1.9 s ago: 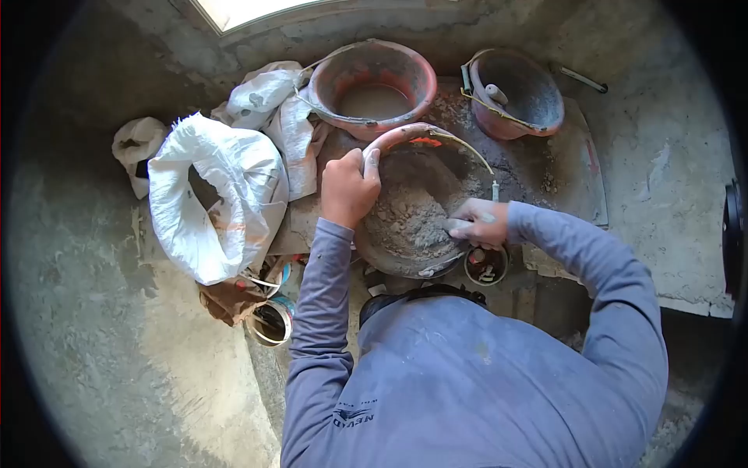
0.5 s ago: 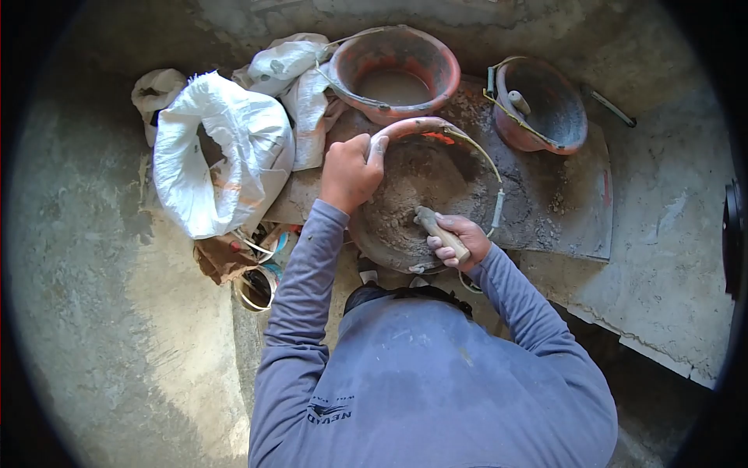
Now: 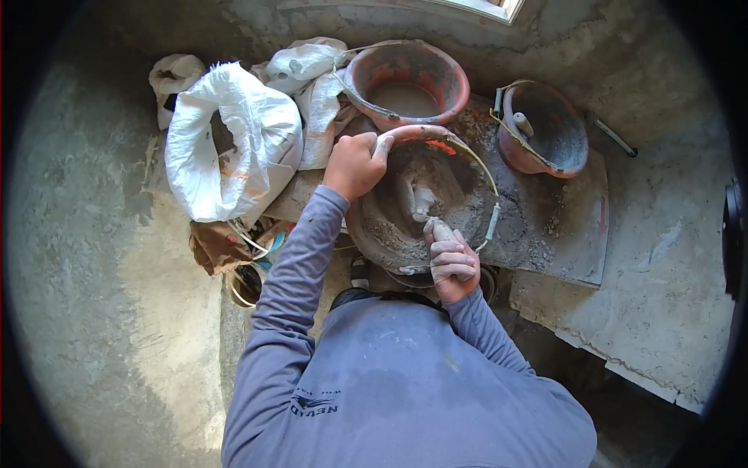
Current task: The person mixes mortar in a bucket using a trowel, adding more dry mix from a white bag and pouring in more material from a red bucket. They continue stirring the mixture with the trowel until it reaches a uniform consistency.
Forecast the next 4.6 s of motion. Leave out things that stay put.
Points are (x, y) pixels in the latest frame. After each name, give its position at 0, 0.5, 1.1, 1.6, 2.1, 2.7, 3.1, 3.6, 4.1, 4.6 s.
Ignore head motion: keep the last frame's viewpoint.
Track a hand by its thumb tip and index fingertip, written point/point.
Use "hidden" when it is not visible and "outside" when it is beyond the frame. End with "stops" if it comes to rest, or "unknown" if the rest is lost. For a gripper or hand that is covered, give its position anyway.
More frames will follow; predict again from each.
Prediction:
pointed trowel with wooden handle: (428, 218) (460, 222) (459, 216) (443, 246) (464, 211) (462, 166) (453, 197) (438, 221) (432, 219) (431, 221)
left hand: (389, 141)/(375, 153) (381, 139)/(370, 150) (396, 146)/(379, 160) (381, 140)/(368, 156) (365, 140)/(357, 155) (368, 142)/(359, 158) (379, 142)/(372, 155) (375, 139)/(366, 152) (382, 142)/(370, 158) (390, 142)/(376, 158)
right hand: (457, 230)/(431, 223) (473, 252)/(461, 241) (481, 260)/(480, 240) (463, 281)/(463, 260) (501, 252)/(494, 228) (496, 202)/(489, 185) (461, 213)/(469, 206) (449, 229)/(447, 233) (448, 229)/(440, 225) (447, 229)/(437, 226)

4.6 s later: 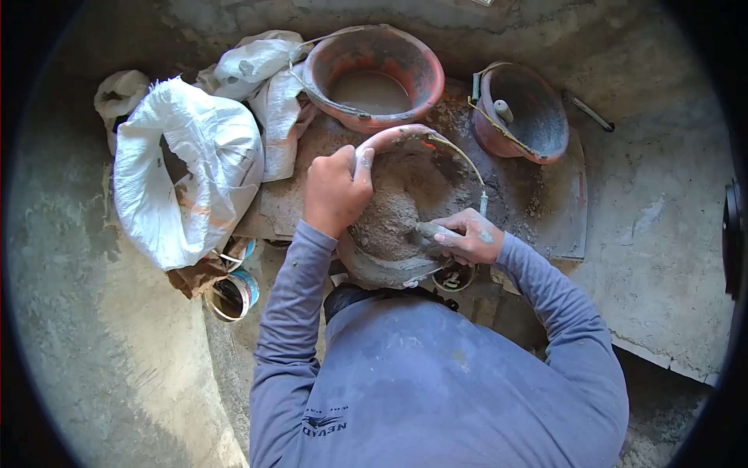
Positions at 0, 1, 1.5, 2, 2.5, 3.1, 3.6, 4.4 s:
red bucket of grey mortar mix: (410, 207) (407, 213) (411, 216) (407, 219) (400, 213) (406, 218) (421, 218) (412, 214)
pointed trowel with wooden handle: (418, 229) (429, 233) (421, 210) (437, 180) (431, 198) (428, 205) (438, 216) (454, 241)
left hand: (367, 151)/(352, 169) (354, 155)/(341, 174) (362, 158)/(348, 176) (364, 158)/(350, 176) (348, 162)/(336, 180) (375, 163)/(356, 179) (386, 160)/(365, 177) (368, 151)/(350, 167)
right hand: (437, 238)/(424, 233) (471, 251)/(441, 252) (436, 243)/(436, 223) (457, 211)/(454, 195) (448, 217)/(441, 200) (437, 218)/(430, 208) (456, 234)/(449, 218) (482, 282)/(467, 261)

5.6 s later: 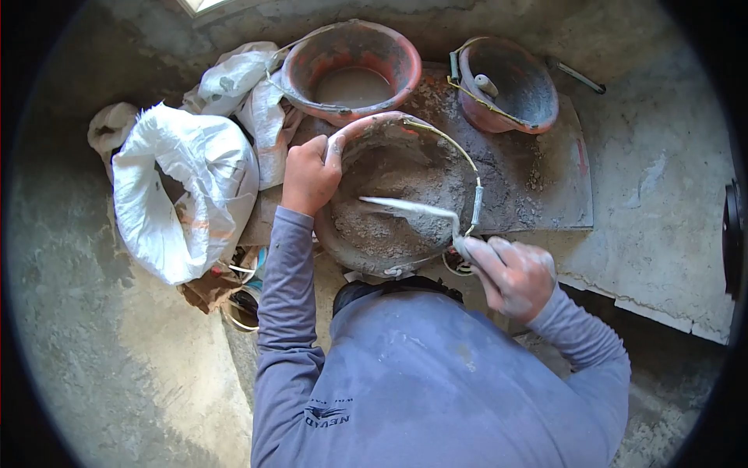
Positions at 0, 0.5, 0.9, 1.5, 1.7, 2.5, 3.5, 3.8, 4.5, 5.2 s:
red bucket of grey mortar mix: (396, 195) (401, 200) (401, 202) (400, 204) (409, 205) (409, 197) (402, 198) (403, 196) (389, 189) (384, 185)
pointed trowel with wooden handle: (451, 218) (422, 200) (465, 172) (422, 195) (421, 192) (449, 202) (466, 256) (447, 215) (457, 202) (440, 200)
left hand: (340, 139)/(329, 157) (362, 143)/(346, 160) (360, 143)/(344, 160) (364, 147)/(346, 166) (375, 146)/(356, 163) (371, 135)/(352, 150) (359, 134)/(343, 148) (355, 133)/(338, 146) (332, 131)/(322, 143) (320, 137)/(316, 146)
right hand: (482, 267)/(469, 243) (457, 228)/(443, 207) (479, 215)/(479, 196) (441, 210)/(440, 198) (438, 208)/(433, 196) (478, 237)/(474, 214) (496, 294)/(494, 265) (479, 249)/(474, 225) (496, 246)/(492, 218) (474, 225)/(478, 208)

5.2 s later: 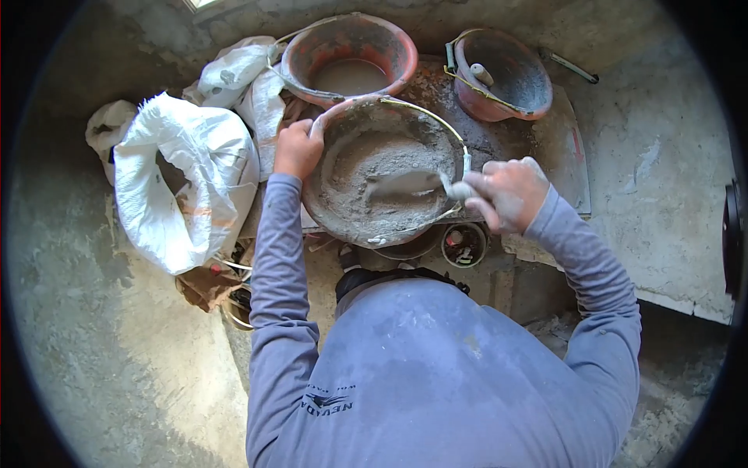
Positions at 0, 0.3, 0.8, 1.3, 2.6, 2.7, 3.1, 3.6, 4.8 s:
red bucket of grey mortar mix: (385, 172) (377, 172) (384, 179) (408, 176) (405, 186) (405, 186) (416, 177) (408, 169) (428, 167)
pointed trowel with wooden handle: (442, 180) (450, 172) (457, 192) (457, 196) (450, 193) (443, 193) (454, 166) (459, 152) (464, 162)
left hand: (321, 126)/(317, 135) (313, 128)/(310, 141) (309, 152)/(310, 175) (338, 215)/(345, 197) (331, 140)/(346, 167) (331, 140)/(346, 167) (339, 126)/(347, 160) (332, 159)/(348, 182) (335, 137)/(353, 165)
right hand: (475, 204)/(479, 188) (476, 200)/(486, 187) (474, 232)/(483, 215) (466, 239)/(481, 217) (475, 215)/(478, 225) (472, 214)/(475, 232) (485, 193)/(500, 208) (474, 186)/(482, 173) (483, 195)/(498, 173)

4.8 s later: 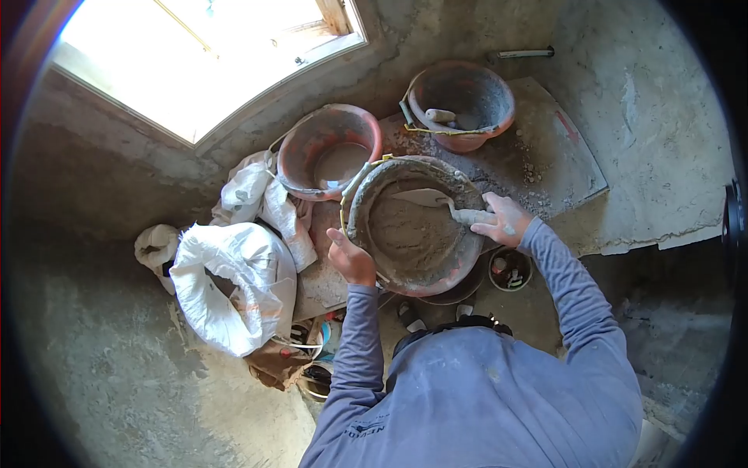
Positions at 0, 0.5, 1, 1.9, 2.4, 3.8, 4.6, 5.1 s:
red bucket of grey mortar mix: (414, 225) (422, 234) (432, 237) (426, 235) (432, 232) (422, 224) (430, 221) (426, 217)
pointed trowel with wooden handle: (449, 205) (458, 226) (471, 217) (448, 224) (462, 216) (463, 228) (455, 209) (443, 212)
left hand: (328, 230)/(355, 244) (357, 250)/(371, 260) (388, 245)/(388, 258) (376, 243)/(373, 239) (402, 237)/(390, 236) (370, 219)/(370, 222) (384, 210)/(385, 217) (376, 196)/(378, 208)
right hand: (474, 227)/(485, 199) (478, 264)/(481, 236) (485, 242)/(495, 232) (475, 255)/(480, 238) (470, 244)/(483, 236) (489, 264)/(492, 247) (467, 237)/(476, 228) (460, 228)/(468, 223)

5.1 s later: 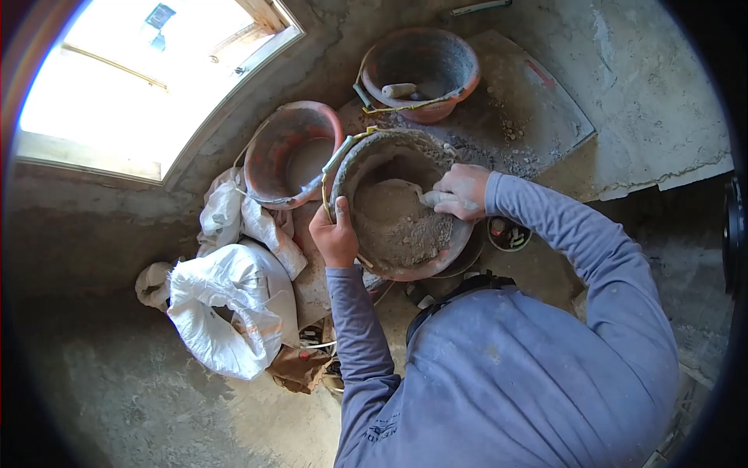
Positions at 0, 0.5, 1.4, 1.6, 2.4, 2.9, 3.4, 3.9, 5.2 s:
red bucket of grey mortar mix: (401, 205) (407, 200) (409, 199) (410, 197) (411, 198) (409, 198) (409, 199) (415, 197) (412, 205)
pointed trowel with wooden handle: (420, 194) (442, 191) (452, 224) (443, 213) (449, 182) (431, 204) (445, 205) (453, 188) (430, 211)
left hand: (342, 195)/(349, 205) (343, 183)/(347, 194) (345, 183)/(347, 195) (345, 181)/(348, 196) (358, 182)/(359, 193) (358, 187)/(354, 187) (351, 189)/(354, 203) (368, 182)/(366, 192) (357, 202)/(357, 207)
right hand: (441, 207)/(450, 200) (478, 220)/(465, 199) (484, 257)/(473, 236) (480, 238)/(469, 227) (464, 214)/(471, 205) (443, 207)/(457, 224) (480, 235)/(470, 212) (467, 211)/(471, 201) (445, 213)/(445, 228)

